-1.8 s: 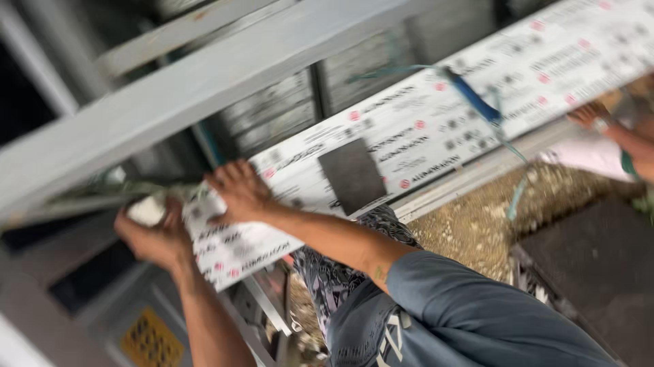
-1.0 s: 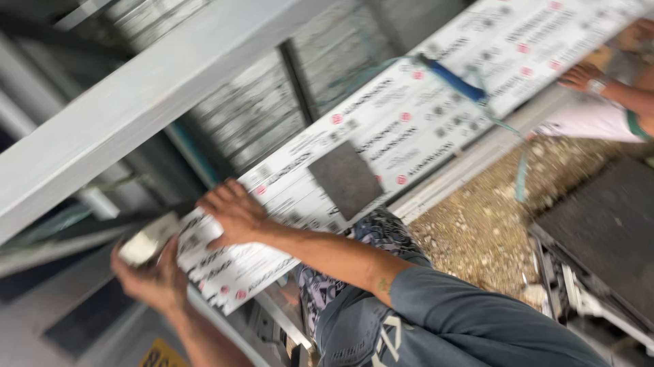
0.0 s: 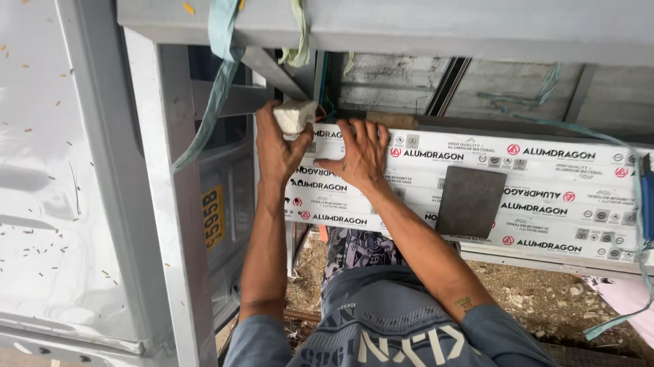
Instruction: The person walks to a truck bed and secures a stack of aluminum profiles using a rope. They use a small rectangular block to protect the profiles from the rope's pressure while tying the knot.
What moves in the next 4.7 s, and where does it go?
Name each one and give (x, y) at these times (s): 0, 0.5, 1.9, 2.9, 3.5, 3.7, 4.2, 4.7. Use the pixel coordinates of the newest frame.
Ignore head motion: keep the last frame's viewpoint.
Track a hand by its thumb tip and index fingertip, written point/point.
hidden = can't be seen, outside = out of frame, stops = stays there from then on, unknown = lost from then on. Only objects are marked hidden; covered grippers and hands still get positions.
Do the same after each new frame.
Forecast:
white foam block: (293, 117) (305, 106) (305, 98) (294, 106) stops
stack of white-wrapped aluminum profiles: (516, 194) (516, 194) (516, 194) (516, 194) (528, 177) (516, 171) (562, 175) (570, 183)
left hand: (307, 123)/(279, 97) (317, 118)/(288, 98) (324, 102)/(296, 88) (304, 153)/(266, 142) (299, 193)/(299, 192) (300, 193)/(298, 193) (309, 189)/(306, 188) (314, 194)/(308, 191)
right hand: (316, 162)/(340, 117) (317, 163)/(342, 117) (321, 156)/(345, 111) (325, 160)/(337, 116) (321, 159)/(334, 118) (322, 159)/(333, 116) (353, 152)/(357, 118) (327, 157)/(336, 114)

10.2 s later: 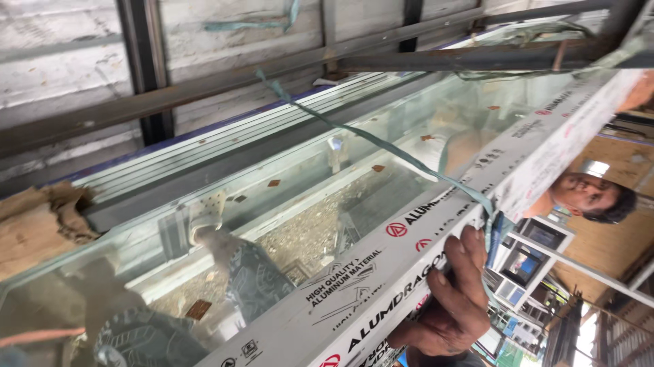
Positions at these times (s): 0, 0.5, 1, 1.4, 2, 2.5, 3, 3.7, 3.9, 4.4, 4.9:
stack of white-wrapped aluminum profiles: (439, 255) (412, 259) (369, 271) (361, 249) outside outside stops
right hand: (392, 344)/(431, 270) (387, 336)/(432, 265) (379, 323)/(419, 262) (392, 332)/(430, 280) outside outside outside outside outside outside outside

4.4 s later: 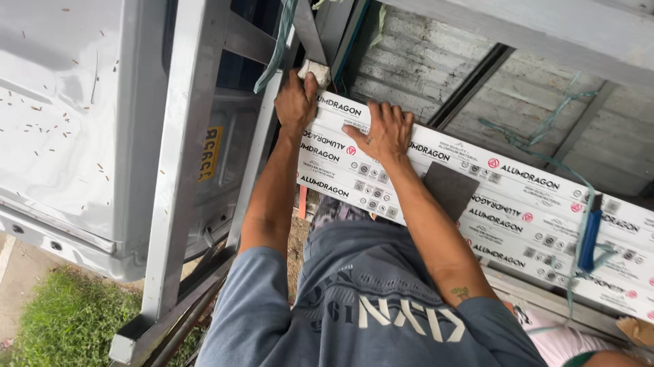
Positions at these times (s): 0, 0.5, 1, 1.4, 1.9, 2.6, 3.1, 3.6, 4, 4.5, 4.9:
dark gray rectangular pad: (450, 191) (450, 191) (437, 195) (439, 195) (423, 187) (430, 189) (427, 189) (430, 188) (431, 182) (440, 191) (440, 191)
teal rope: (585, 219) (585, 219) (585, 219) (585, 219) (585, 219) (585, 219) (585, 219) (585, 219) (576, 237) (567, 258) (566, 273)
left hand: (310, 72)/(302, 71) (311, 76)/(304, 74) (298, 88)/(286, 76) (416, 192)/(411, 171) (413, 152)/(416, 171) (315, 91)/(311, 51) (316, 89)/(310, 65) (323, 95)/(304, 57) (324, 85)/(304, 60) (396, 145)/(397, 119) (540, 228)/(579, 237)
right hand: (345, 129)/(372, 103) (346, 132)/(373, 109) (427, 175)/(456, 148) (440, 196)/(468, 186) (462, 187)/(446, 200) (426, 170)/(472, 149) (420, 164)/(457, 145) (427, 175)/(474, 154) (411, 193)/(465, 174) (552, 278)/(583, 288) (563, 310)/(569, 309)

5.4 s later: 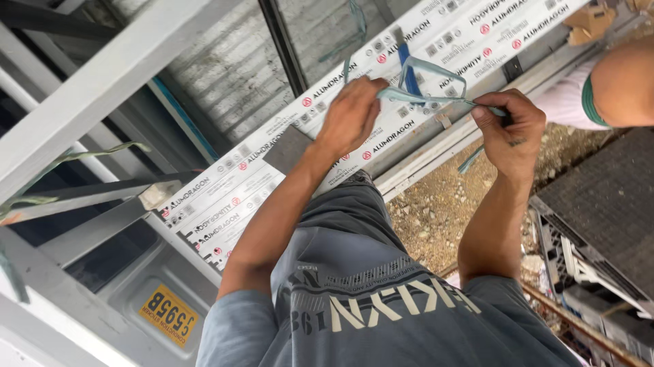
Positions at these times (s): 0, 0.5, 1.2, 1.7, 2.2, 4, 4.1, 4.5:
teal rope: (429, 98) (341, 130) (319, 131) (344, 106) (374, 126) (354, 116) (332, 86) (310, 109)
left hand: (379, 105)/(383, 92) (285, 148)/(272, 153) (260, 197)/(260, 197) (300, 206)/(304, 219) (342, 226)/(334, 247) (285, 175)/(308, 183) (206, 171)/(231, 186) (144, 169)/(166, 183)
right hand: (474, 110)/(479, 104) (399, 112)/(404, 108) (418, 41)/(411, 61) outside outside unknown

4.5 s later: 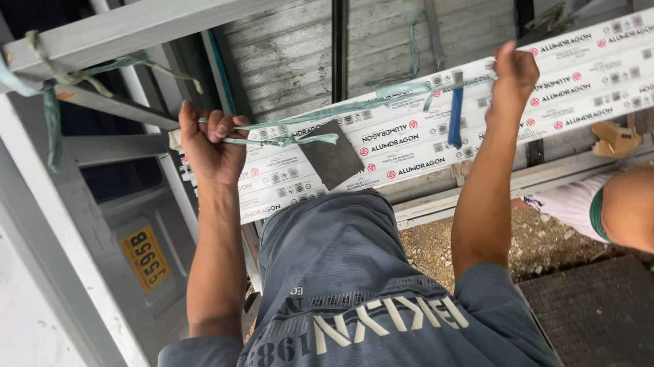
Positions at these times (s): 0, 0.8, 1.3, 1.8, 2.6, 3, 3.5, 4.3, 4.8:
teal rope: (353, 107) (244, 107) (171, 105) (194, 118) (223, 136) (225, 138) (208, 129) (246, 179) (218, 171)
left hand: (184, 104)/(199, 125) (189, 173)/(194, 173) (146, 121)/(142, 104) (164, 124)/(157, 113) (174, 103)/(163, 89) (172, 117)/(168, 110) (184, 162)/(184, 163) (216, 150)/(221, 152) (217, 179)/(222, 172)
right hand: (509, 43)/(508, 50) (283, 78)/(284, 83) (195, 114)/(184, 118) (228, 106)/(226, 103) (207, 121)/(206, 117) (214, 123)/(209, 120) (226, 136)/(214, 131) (228, 155)/(234, 165) (214, 134)/(229, 154)

